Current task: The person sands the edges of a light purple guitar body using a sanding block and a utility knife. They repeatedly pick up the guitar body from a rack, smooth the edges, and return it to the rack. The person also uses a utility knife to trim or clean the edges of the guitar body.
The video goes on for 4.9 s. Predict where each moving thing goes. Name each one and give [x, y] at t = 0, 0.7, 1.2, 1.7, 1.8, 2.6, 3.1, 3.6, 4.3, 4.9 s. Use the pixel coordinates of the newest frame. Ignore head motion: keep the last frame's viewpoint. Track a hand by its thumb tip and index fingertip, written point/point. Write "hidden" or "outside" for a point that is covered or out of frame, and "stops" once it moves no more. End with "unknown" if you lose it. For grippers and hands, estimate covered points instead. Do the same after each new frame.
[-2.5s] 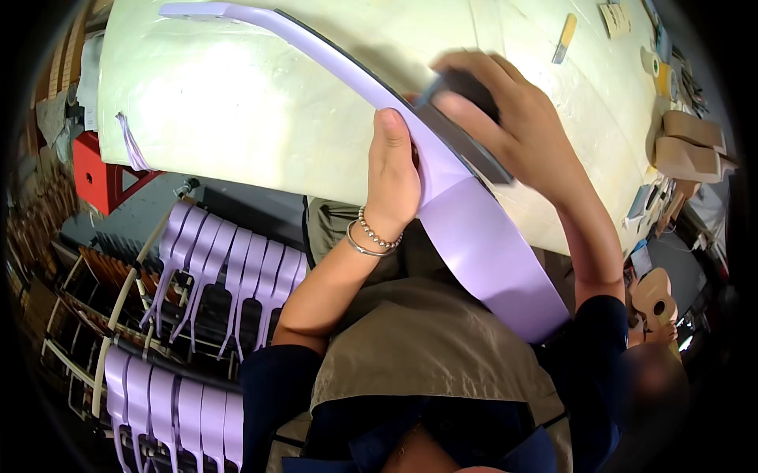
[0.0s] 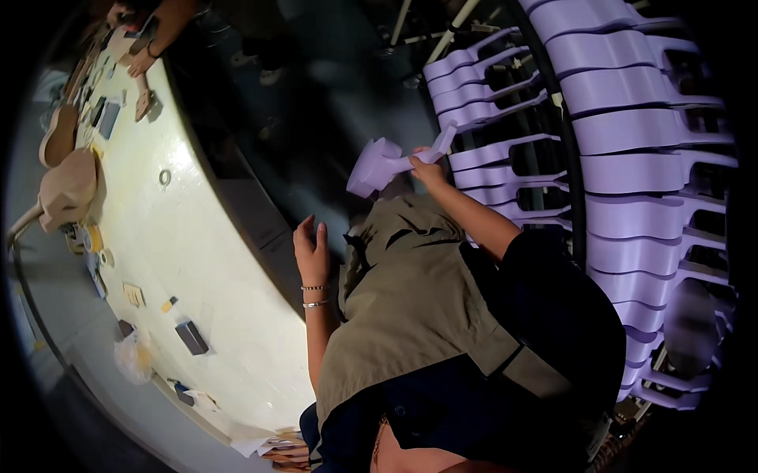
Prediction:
light purple ukulele: [398, 164] [476, 133] [489, 128] [493, 127] [493, 127] [493, 127] [493, 127] hidden hidden hidden
light purple ukulele: [497, 153] [497, 153] [497, 153] [498, 140] [497, 141] [486, 147] [365, 122] [257, 304] [246, 370] [246, 386]
left hand: [321, 225]/[311, 217] [388, 173]/[373, 169] [386, 183]/[374, 181] unknown
right hand: [407, 157]/[412, 150] [480, 145]/[487, 148] [502, 143]/[508, 145] [522, 137]/[523, 146] [522, 140]/[522, 149] [510, 156]/[503, 163] [372, 145]/[375, 131] [287, 147]/[286, 114] [209, 203]/[224, 233] [179, 226]/[206, 253]

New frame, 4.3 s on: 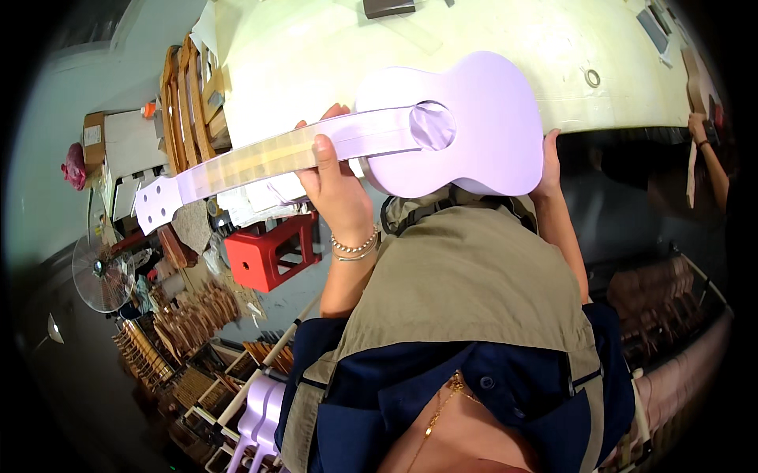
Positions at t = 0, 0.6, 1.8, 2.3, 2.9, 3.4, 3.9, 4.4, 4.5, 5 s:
light purple ukulele: [373, 134] [343, 126] [406, 119] [405, 112] [327, 172] [322, 187] [309, 227] [311, 195] [321, 199] [329, 172]
left hand: [317, 137]/[302, 121] [279, 142]/[285, 121] [364, 187]/[328, 117] [348, 171]/[321, 121] [256, 222]/[263, 201] [275, 236]/[285, 215] [336, 201]/[346, 184] [275, 223]/[279, 207] [259, 223]/[261, 206] [252, 182]/[244, 173]
right hand: [556, 129]/[513, 117] [556, 95]/[504, 90] [502, 117]/[505, 88] [482, 143]/[483, 109] [476, 155]/[477, 100] [458, 160]/[455, 89] [429, 230]/[385, 134] [461, 145]/[444, 70] [447, 153]/[445, 74] [467, 142]/[478, 64]

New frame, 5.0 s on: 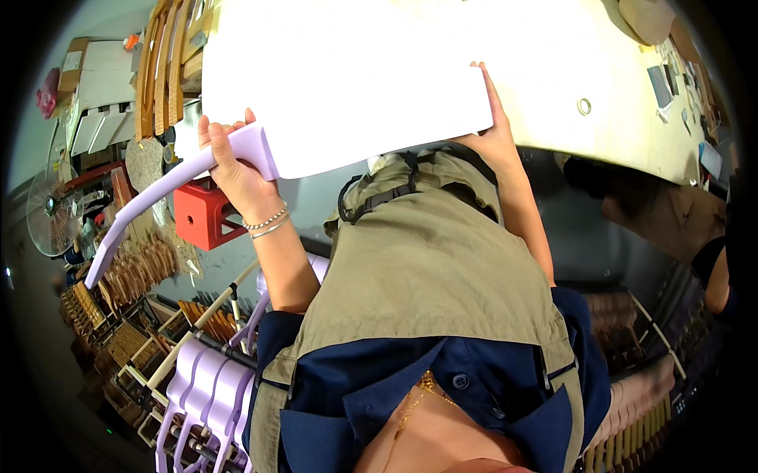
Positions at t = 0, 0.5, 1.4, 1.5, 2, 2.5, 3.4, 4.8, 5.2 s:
light purple ukulele: [296, 132] [387, 82] [302, 92] [304, 95] [307, 105] [341, 106] [411, 83] [363, 71] [346, 67]
left hand: [213, 128]/[206, 119] [367, 59]/[334, 8] [243, 89]/[259, 74] [245, 96]/[264, 80] [245, 96]/[264, 82] [273, 89]/[294, 69] [258, 88]/[273, 42] [217, 70]/[273, 34] [207, 73]/[257, 32]
right hand: [444, 135]/[479, 63] [453, 131]/[487, 50] [524, 116]/[482, 89] [527, 116]/[483, 88] [534, 116]/[490, 88] [528, 131]/[506, 104] [539, 115]/[511, 96] [488, 128]/[467, 126] [477, 129]/[459, 130]

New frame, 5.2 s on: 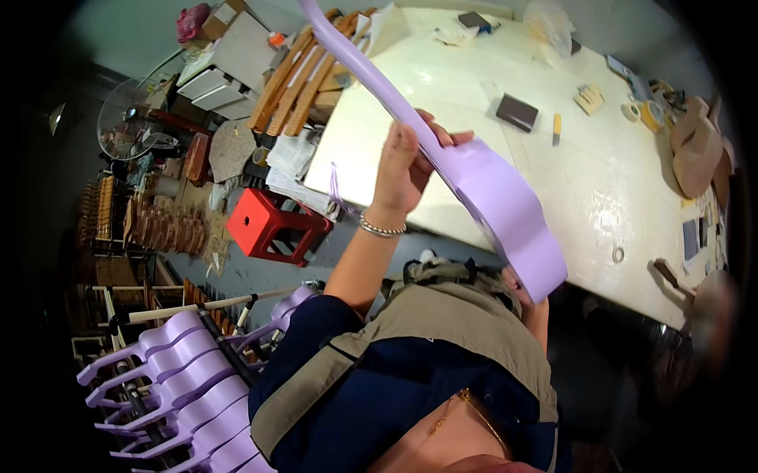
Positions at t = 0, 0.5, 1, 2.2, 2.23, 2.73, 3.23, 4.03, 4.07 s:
light purple ukulele: [462, 169] [439, 152] [401, 136] [495, 166] [495, 167] [509, 130] [551, 142] [571, 148] [573, 145]
purple masking tape strip: hidden hidden hidden [483, 63] [481, 64] [452, 115] [436, 186] [240, 210] [250, 212]
left hand: [400, 126]/[434, 119] [457, 111]/[445, 90] [430, 86]/[410, 67] [488, 6]/outside [486, 6]/outside [421, 122]/[412, 133] [335, 194]/[340, 194] [208, 241]/[207, 238] [229, 241]/[229, 236]
right hand: [529, 254]/[516, 251] [549, 235]/[509, 229] [543, 224]/[506, 220] [469, 129]/[490, 97] [472, 126]/[490, 96] [541, 80]/[509, 64] [567, 84]/[560, 71] [577, 123]/[625, 105] [572, 120]/[627, 111]

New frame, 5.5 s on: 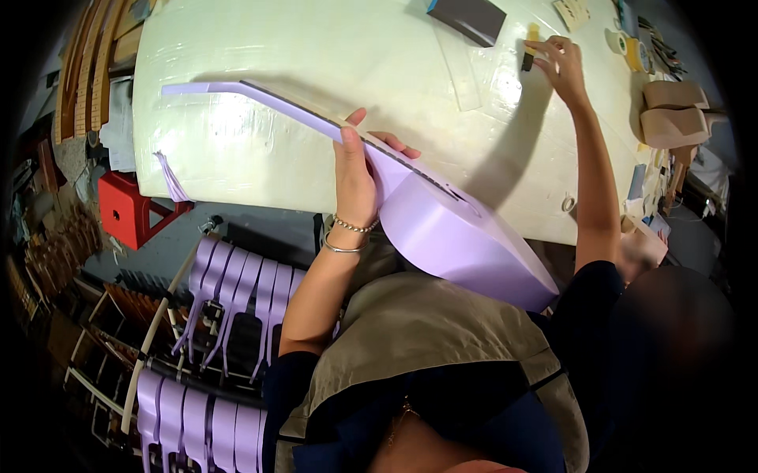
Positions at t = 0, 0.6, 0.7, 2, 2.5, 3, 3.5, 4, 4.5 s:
yellow utility knife: [529, 47] [468, 113] [465, 115] [464, 134] [428, 123] [413, 114] [409, 110] [420, 108] [425, 108]
left hand: [342, 126]/[367, 113] [410, 165]/[348, 113] [408, 166]/[347, 112] [350, 113]/[377, 130] [353, 111]/[376, 126] [341, 112]/[375, 114] [344, 110]/[378, 113] stops
right hand: [542, 58]/[528, 42] [468, 101]/[458, 89] [460, 106]/[449, 94] [454, 128]/[454, 144] [424, 139]/[407, 130] [403, 131]/[403, 126] [403, 127]/[390, 121] [419, 125]/[403, 122] [423, 127]/[411, 122]

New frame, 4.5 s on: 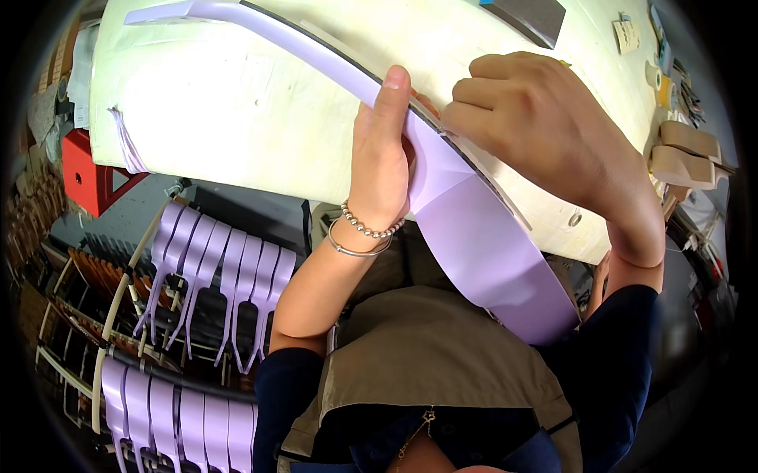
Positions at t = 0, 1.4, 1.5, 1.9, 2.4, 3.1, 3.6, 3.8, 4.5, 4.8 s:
light purple ukulele: [445, 187] [444, 185] [445, 186] [444, 188] [437, 189] [438, 189] [436, 187] [433, 188] [436, 171] [456, 167]
yellow utility knife: [505, 101] [501, 102] [518, 121] [519, 129] [545, 152] [558, 165] [557, 166] [559, 171] [551, 158] [540, 96]
left hand: [389, 78]/[431, 89] [379, 65]/[414, 103] [381, 65]/[419, 104] [376, 68]/[417, 101] [358, 72]/[399, 96] [358, 67]/[400, 95] [358, 67]/[400, 95] [354, 68]/[397, 95] [439, 119]/[406, 88] [467, 143]/[408, 79]
right hand: [490, 121]/[476, 110] [485, 125]/[489, 121] [502, 152]/[510, 148] [502, 163]/[512, 159] [516, 196]/[526, 191] [531, 214]/[541, 210] [530, 216]/[539, 209] [529, 220]/[535, 212] [526, 160]/[516, 157] [529, 101]/[538, 71]

